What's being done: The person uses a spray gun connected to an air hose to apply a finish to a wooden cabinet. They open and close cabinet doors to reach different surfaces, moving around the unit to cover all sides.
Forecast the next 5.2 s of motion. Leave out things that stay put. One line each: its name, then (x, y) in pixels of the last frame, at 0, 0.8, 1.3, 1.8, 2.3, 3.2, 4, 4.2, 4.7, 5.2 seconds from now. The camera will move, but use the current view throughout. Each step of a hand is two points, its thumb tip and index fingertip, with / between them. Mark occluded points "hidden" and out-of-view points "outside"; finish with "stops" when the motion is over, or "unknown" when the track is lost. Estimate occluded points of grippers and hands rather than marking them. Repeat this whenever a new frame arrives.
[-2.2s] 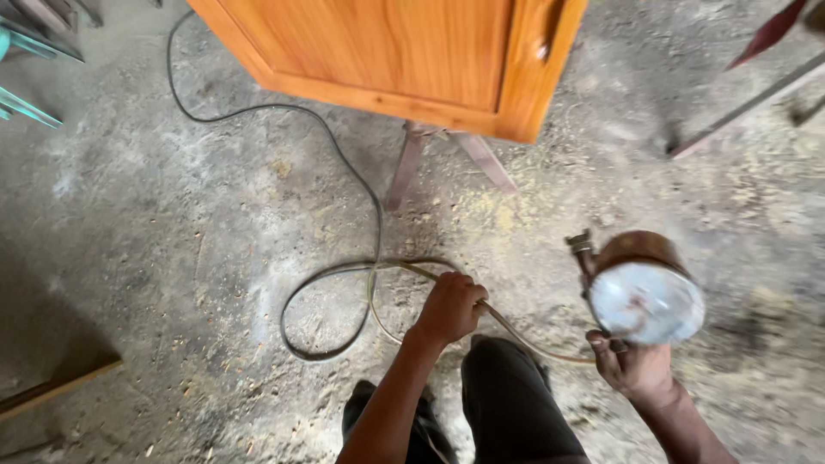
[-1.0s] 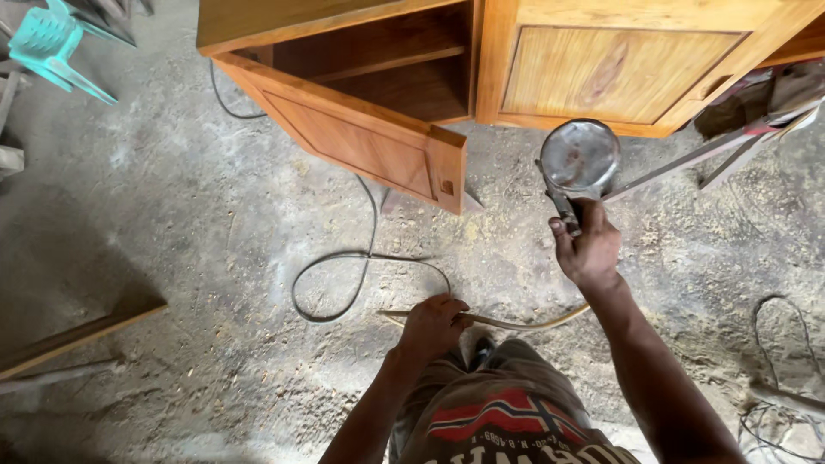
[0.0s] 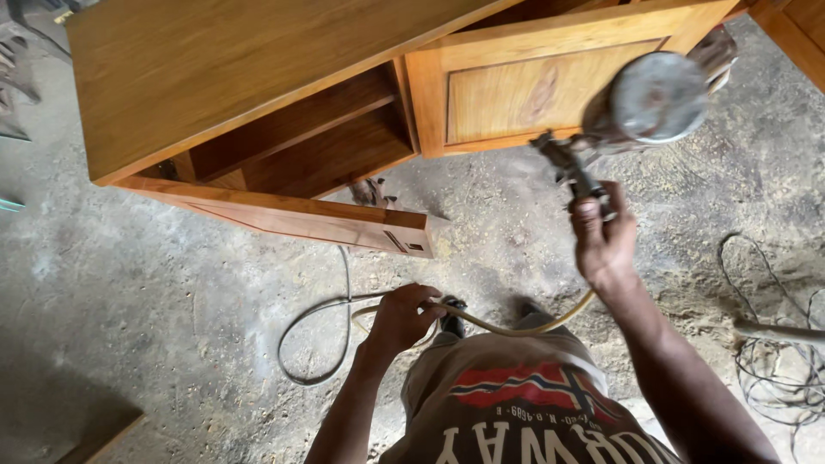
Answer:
spray gun with metal cup: (619, 122) (668, 95) (585, 63) outside (689, 199) (754, 179) outside outside (704, 197) (555, 212)
air hose: (454, 311) (468, 307) (472, 313) (520, 300) (577, 298) (616, 274) (621, 268) (621, 264) (591, 276) (517, 298)
left hand: (443, 313)/(439, 297) (457, 308)/(450, 291) (471, 319)/(467, 301) (510, 319)/(515, 299) (573, 302)/(568, 288) (615, 277)/(609, 269) (618, 271)/(611, 265) (614, 268)/(608, 261) (581, 276)/(572, 266) (517, 298)/(504, 290)
right hand: (586, 200)/(583, 192) (626, 188)/(625, 187) (601, 92)/(594, 95) outside (686, 244)/(701, 225) (760, 228)/(768, 210) (797, 231)/outside (802, 225)/outside (690, 235)/(693, 214) (562, 244)/(572, 225)

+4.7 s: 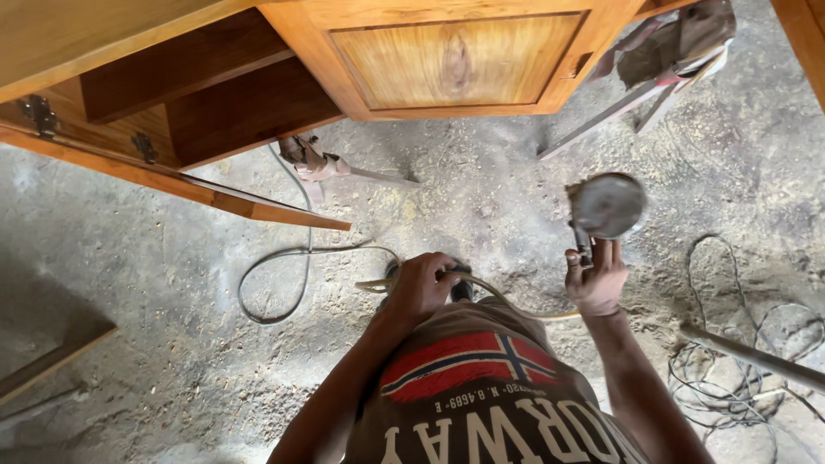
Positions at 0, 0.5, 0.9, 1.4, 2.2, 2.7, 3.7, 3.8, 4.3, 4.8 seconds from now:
spray gun with metal cup: (603, 213) (458, 206) (441, 165) (467, 161) (493, 165) (434, 176) (462, 202) (481, 197) (456, 200) (489, 176)
air hose: (469, 278) (393, 289) (390, 279) (385, 283) (396, 279) (390, 292) (393, 303) (395, 303) (404, 303) (399, 291)
left hand: (458, 277)/(454, 265) (391, 289)/(384, 279) (385, 281)/(378, 271) (381, 286)/(375, 274) (390, 283)/(384, 271) (384, 294)/(378, 281) (388, 303)/(383, 289) (389, 304)/(385, 291) (393, 305)/(389, 288) (391, 296)/(387, 280)
right hand: (575, 252)/(594, 228) (457, 240)/(473, 221) (441, 217)/(465, 181) (463, 219)/(483, 178) (482, 228)/(504, 176) (436, 221)/(443, 200) (457, 242)/(468, 225) (470, 238)/(481, 224) (458, 248)/(479, 222) (482, 232)/(502, 186)

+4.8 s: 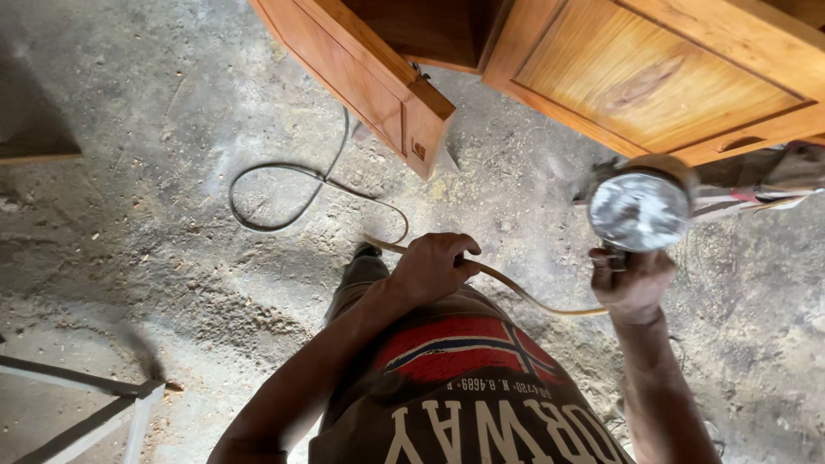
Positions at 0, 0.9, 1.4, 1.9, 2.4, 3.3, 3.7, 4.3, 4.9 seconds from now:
spray gun with metal cup: (638, 209) (627, 209) (656, 224) (603, 207) (685, 240) (672, 239) (633, 221) (630, 231) (702, 257)
air hose: (485, 268) (492, 269) (500, 268) (508, 274) (506, 271) (510, 274) stops
left hand: (477, 269)/(475, 253) (486, 266)/(483, 249) (494, 267)/(494, 250) (502, 276)/(501, 257) (499, 277)/(501, 256) (504, 275)/(505, 257) stops
right hand: (603, 253)/(640, 223) (602, 253)/(621, 227) (620, 269)/(639, 242) (588, 253)/(606, 241) (640, 277)/(665, 257) (635, 284)/(667, 259) (612, 269)/(629, 255) (613, 274)/(629, 264) (657, 296)/(679, 279)

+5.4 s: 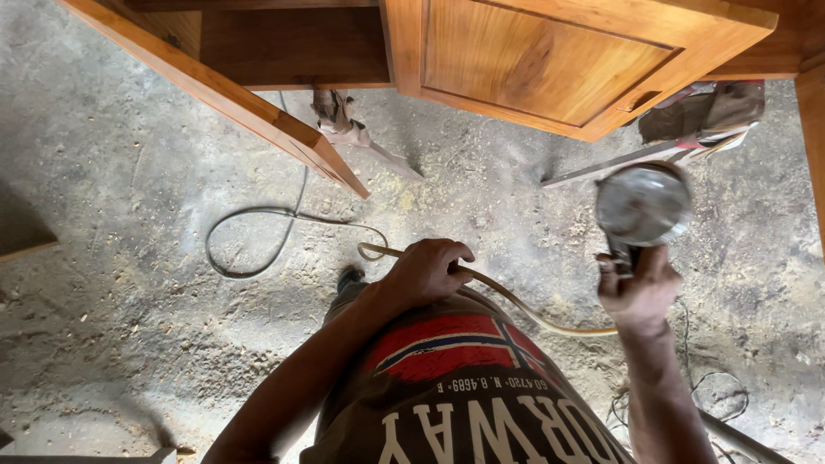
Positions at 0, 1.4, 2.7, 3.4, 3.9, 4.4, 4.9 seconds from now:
spray gun with metal cup: (639, 210) (649, 199) outside (731, 320) outside outside outside
air hose: (476, 275) (472, 266) (448, 252) (475, 231) (581, 306) (694, 345) outside
left hand: (469, 278)/(470, 260) (467, 264)/(467, 247) (432, 253)/(438, 237) (463, 223)/(469, 210) (575, 297)/(586, 288) (700, 327)/(694, 322) (758, 421)/(747, 411)
right hand: (612, 259)/(634, 237) (613, 247)/(617, 239) outside (713, 333)/(668, 329) outside outside outside

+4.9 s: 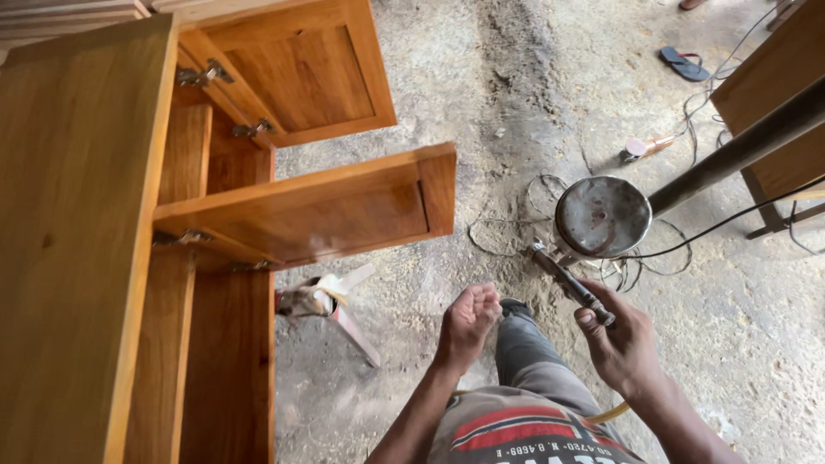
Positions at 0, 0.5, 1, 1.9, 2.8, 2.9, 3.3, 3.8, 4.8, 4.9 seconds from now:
spray gun with metal cup: (590, 235) (568, 211) (588, 158) (465, 197) (378, 224) (356, 225) (184, 317) outside outside outside
air hose: (608, 414) (638, 336) (618, 294) (404, 391) (362, 415) (361, 427) (431, 328) (412, 407) (393, 420) (384, 406)
wooden panel cabinet door: (322, 213) (322, 213) (318, 205) (217, 317) (173, 419) stops
left hand: (495, 303)/(492, 287) (388, 301)/(411, 297) (398, 263)/(425, 238) (306, 418)/(328, 374) (323, 409)/(338, 397) (348, 381)/(356, 372) (418, 346)/(402, 333) (417, 421)/(427, 413) (402, 428)/(398, 433) (391, 416)/(387, 421)
right hand: (576, 309)/(581, 279) (584, 278)/(574, 243) (606, 239)/(586, 209) (493, 257)/(476, 236) (420, 281)/(406, 256) (407, 284)/(391, 263) (232, 319)/(234, 313) outside outside (2, 461)/(87, 409)

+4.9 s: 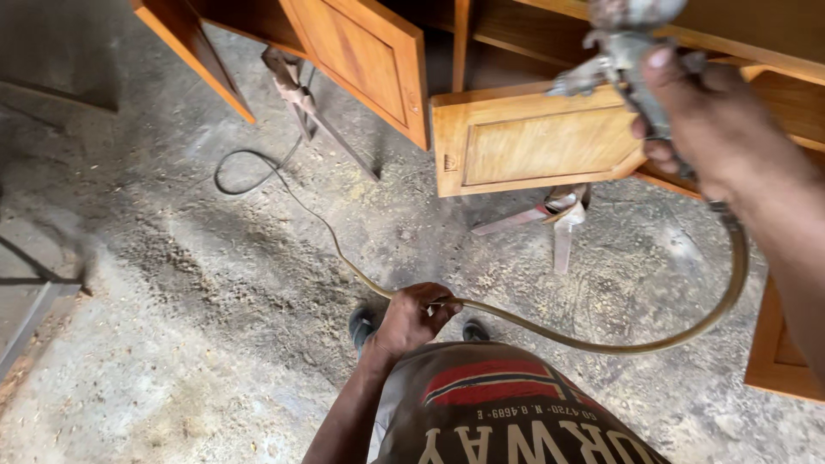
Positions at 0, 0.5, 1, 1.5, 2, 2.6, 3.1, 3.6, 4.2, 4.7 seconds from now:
spray gun with metal cup: (621, 54) outside outside (741, 229) (693, 235) (510, 244) (573, 223) (648, 196) (532, 205) (570, 201)
air hose: (469, 303) (522, 306) (533, 314) (553, 318) (487, 301) (447, 307) (456, 306) (464, 301) stops
left hand: (458, 305)/(455, 299) (509, 308)/(507, 303) (519, 316)/(511, 312) (539, 320)/(534, 314) (476, 301)/(470, 296) (440, 305)/(434, 295) (449, 307)/(444, 293) (455, 302)/(449, 293) stops
right hand: (656, 48)/(638, 98) outside outside/(813, 171) (708, 281)/(715, 267) (645, 267)/(639, 267) (495, 278)/(506, 269) (550, 263)/(556, 259) (610, 236)/(615, 230) (535, 247)/(547, 216) (554, 241)/(557, 203)

